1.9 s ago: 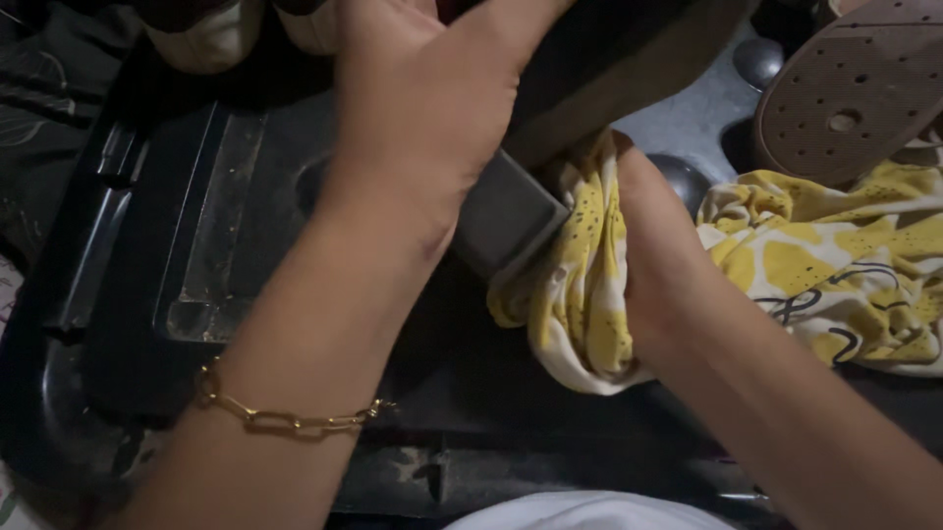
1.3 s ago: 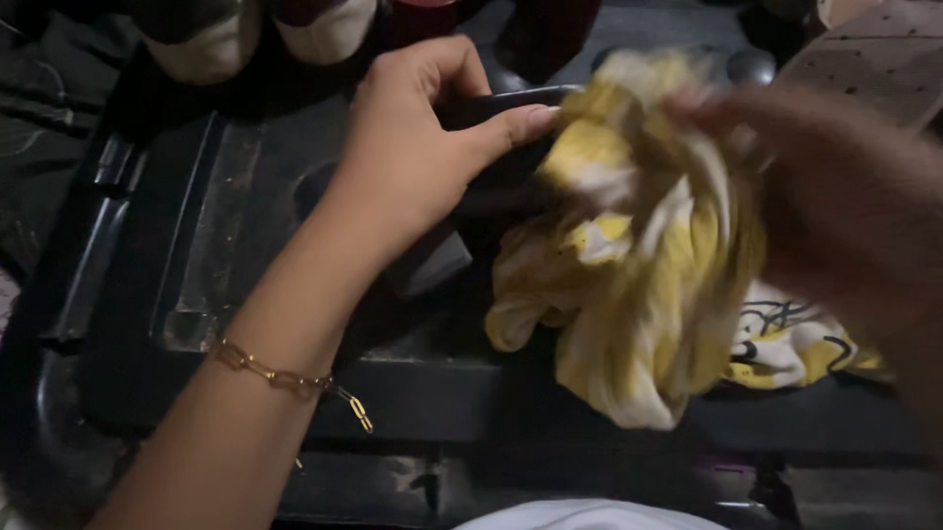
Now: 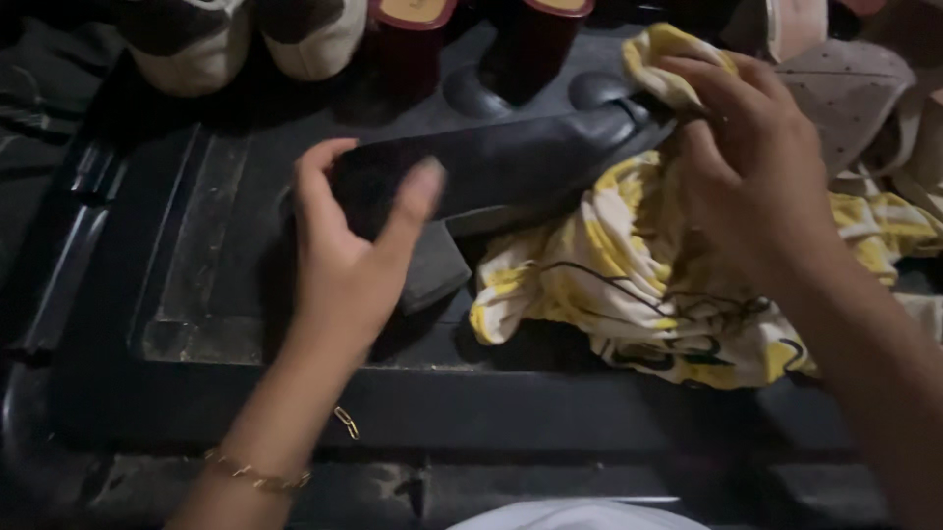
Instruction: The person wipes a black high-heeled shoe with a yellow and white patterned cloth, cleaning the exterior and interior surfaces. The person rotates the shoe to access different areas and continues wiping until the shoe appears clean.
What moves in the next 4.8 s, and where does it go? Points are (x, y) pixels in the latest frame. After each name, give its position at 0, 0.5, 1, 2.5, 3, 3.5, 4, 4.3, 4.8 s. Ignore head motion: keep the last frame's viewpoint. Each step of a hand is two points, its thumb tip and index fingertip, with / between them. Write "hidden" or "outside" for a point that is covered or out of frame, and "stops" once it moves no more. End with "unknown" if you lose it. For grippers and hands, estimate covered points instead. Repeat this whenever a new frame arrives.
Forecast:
black high-heeled shoe: (494, 169) (425, 203) (471, 163) (503, 167) (502, 167) (489, 160) (489, 160) (452, 159) (474, 158)
yellow and white patterned cloth: (670, 265) (696, 283) (647, 271) (688, 281) (682, 287) (656, 276) (657, 284) (705, 270) (641, 277)
left hand: (433, 189)/(353, 139) (465, 260)/(359, 152) (474, 219)/(359, 113) (458, 224)/(375, 110) (460, 228)/(370, 117) (462, 223)/(368, 112) (456, 222)/(358, 116) (461, 220)/(347, 123) (455, 221)/(355, 112)
right hand: (686, 121)/(653, 61) (463, 233)/(420, 162) (644, 94)/(633, 74) (619, 147)/(617, 91) (623, 121)/(602, 87) (633, 92)/(617, 74) (640, 77)/(618, 72) (487, 106)/(471, 89) (627, 67)/(607, 76)

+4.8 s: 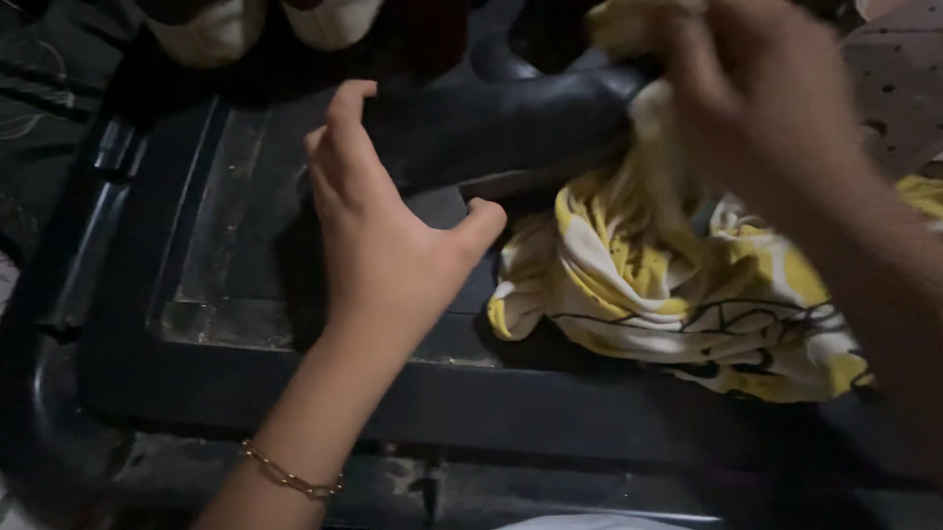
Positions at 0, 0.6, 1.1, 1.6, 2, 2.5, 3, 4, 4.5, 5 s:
black high-heeled shoe: (501, 135) (480, 140) (447, 148) (511, 134) (520, 134) (524, 138) (506, 141) (499, 138) (515, 136) (520, 136)
yellow and white patterned cloth: (685, 272) (687, 291) (736, 262) (698, 272) (706, 258) (731, 294) (756, 289) (769, 285) (771, 285) (717, 272)
left hand: (478, 205)/(369, 83) (487, 205)/(363, 94) (492, 208)/(376, 87) (479, 201)/(367, 79) (478, 201)/(374, 81) (475, 204)/(375, 82) (491, 200)/(368, 79) (474, 199)/(371, 80) (471, 194)/(385, 77) (473, 201)/(385, 72)
right hand: (683, 27)/(658, 39) (534, 66)/(511, 59) (504, 134)/(496, 62) outside (718, 5)/(685, 32) (664, 38)/(642, 47) (433, 140)/(419, 60) (563, 100)/(559, 69) (434, 178)/(408, 102) (755, 65)/(730, 29)

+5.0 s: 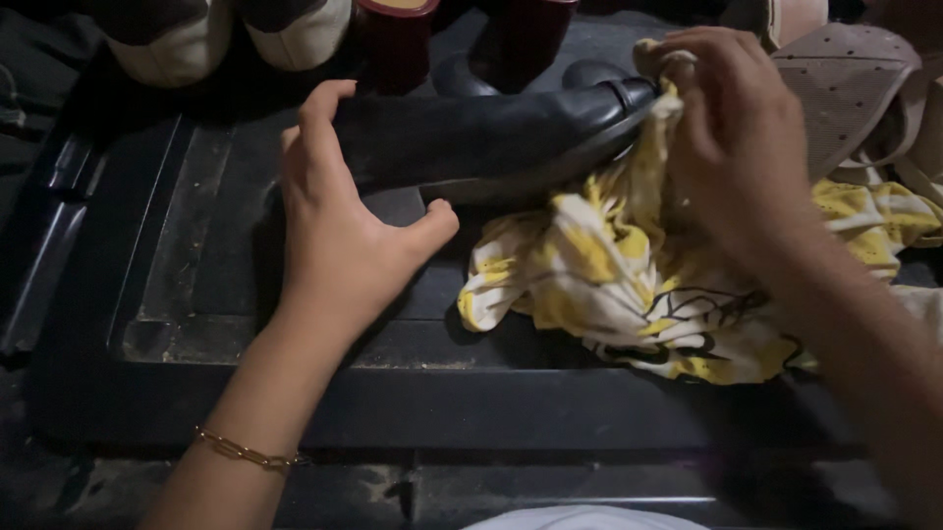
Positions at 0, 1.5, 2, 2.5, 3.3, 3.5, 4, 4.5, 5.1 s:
black high-heeled shoe: (479, 144) (475, 147) (470, 148) (473, 148) (476, 143) (414, 150) (463, 139) (482, 133) (477, 142)
yellow and white patterned cloth: (663, 265) (659, 274) (709, 270) (692, 267) (705, 271) (697, 269) (706, 266) (657, 259) (689, 267)
left hand: (438, 207)/(348, 85) (448, 215)/(348, 97) (446, 211)/(347, 95) (441, 213)/(339, 99) (427, 172)/(344, 95) (410, 166)/(343, 97) (390, 161)/(339, 97) (391, 145)/(351, 84) (367, 126)/(352, 90)
right hand: (682, 79)/(659, 48) (643, 114)/(610, 75) (554, 125)/(530, 95) (426, 202)/(396, 115) (578, 96)/(557, 68) (463, 138)/(434, 94) (557, 184)/(508, 92) (678, 39)/(640, 56) (414, 116)/(408, 99)

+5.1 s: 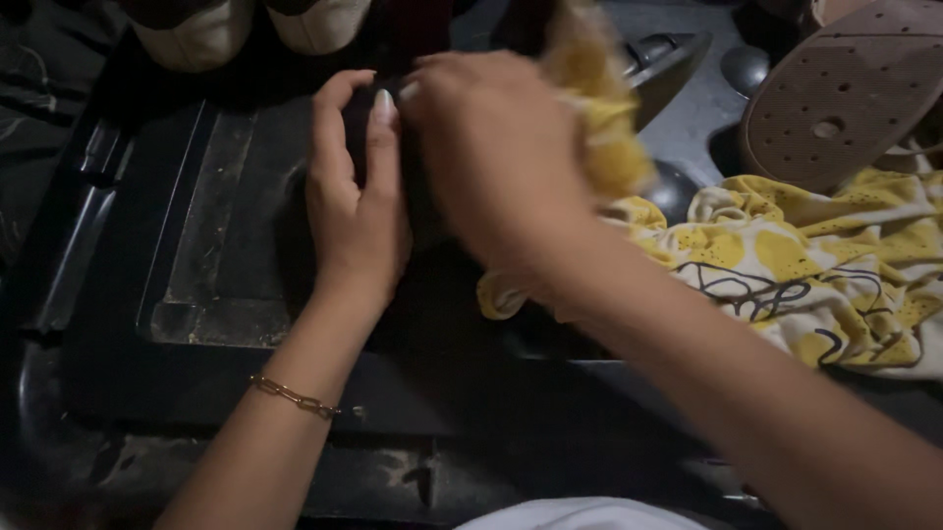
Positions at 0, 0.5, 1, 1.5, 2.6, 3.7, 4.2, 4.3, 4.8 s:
yellow and white patterned cloth: (722, 258) (719, 269) (682, 253) (695, 275) (679, 253) (666, 240) (663, 263) (659, 264) (661, 256)
left hand: (389, 108)/(374, 72) (391, 115)/(378, 78) (390, 113)/(370, 73) (394, 113)/(373, 71) (368, 113)/(363, 67) stops
right hand: (436, 98)/(431, 81) (608, 136)/(566, 62) (676, 2)/(648, 31) (573, 49)/(560, 51) (685, 5)/(637, 2) outside/(702, 9) (575, 60)/(583, 31) (551, 102)/(574, 15) (614, 100)/(594, 27)

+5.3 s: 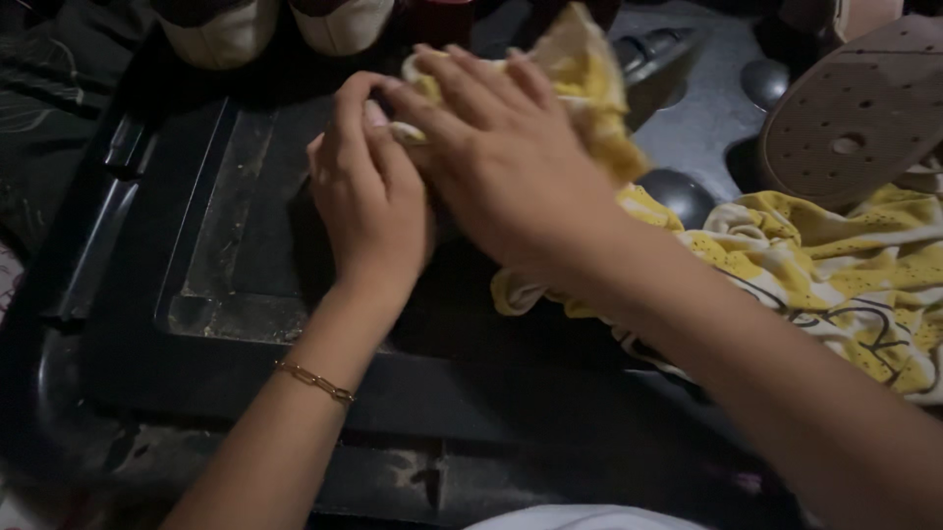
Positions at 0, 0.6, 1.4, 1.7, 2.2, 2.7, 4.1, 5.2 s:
yellow and white patterned cloth: (729, 258) (700, 276) (690, 238) (673, 242) (674, 250) (680, 249) (707, 255) (695, 248)
right hand: (421, 157)/(397, 77) (611, 80)/(617, 27) outside/(669, 20) outside/(643, 39) outside/(649, 21) (678, 5)/(661, 14) (441, 151)/(423, 69) (667, 1)/(674, 29)

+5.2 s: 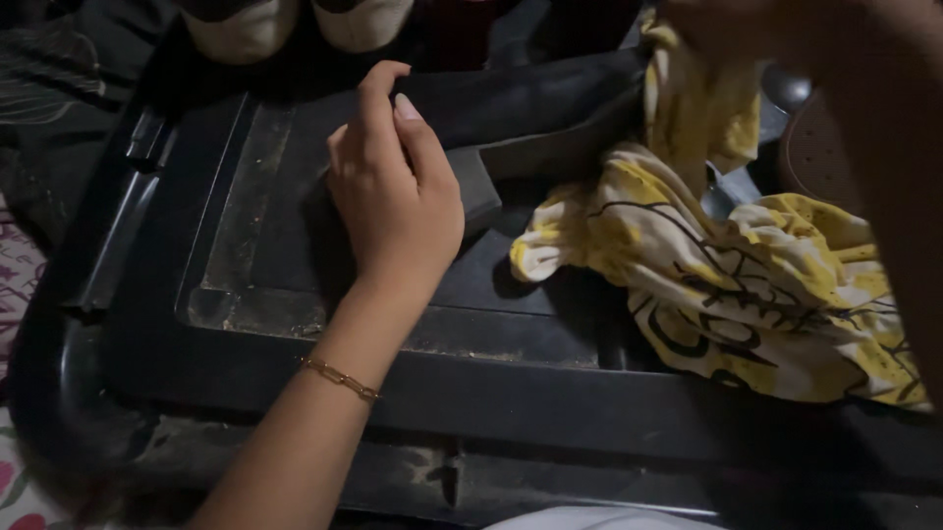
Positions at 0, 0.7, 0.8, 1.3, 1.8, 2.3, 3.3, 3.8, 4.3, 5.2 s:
black high-heeled shoe: (530, 115) (532, 117) (532, 114) (536, 113) (538, 116) (537, 120) (533, 127) (508, 134) (517, 119) (527, 119)
yellow and white patterned cloth: (715, 250) (709, 257) (710, 257) (693, 250) (693, 248) (707, 277) (694, 259) (685, 251) (694, 237) (703, 224)
left hand: (412, 107)/(406, 63) (414, 109)/(413, 67) (413, 108)/(412, 67) (413, 107)/(414, 70) (416, 109)/(417, 69) (422, 109)/(423, 61) (491, 235)/(414, 89) (471, 274)/(389, 124) (507, 236)/(399, 101) (504, 239)/(399, 91)
right hand: (693, 1)/(698, 29) (648, 8)/(654, 31) (665, 1)/(650, 43) (711, 1)/(656, 43) (746, 6)/(720, 40) (691, 26)/(682, 45) (669, 21)/(662, 50) (396, 201)/(373, 159) unknown

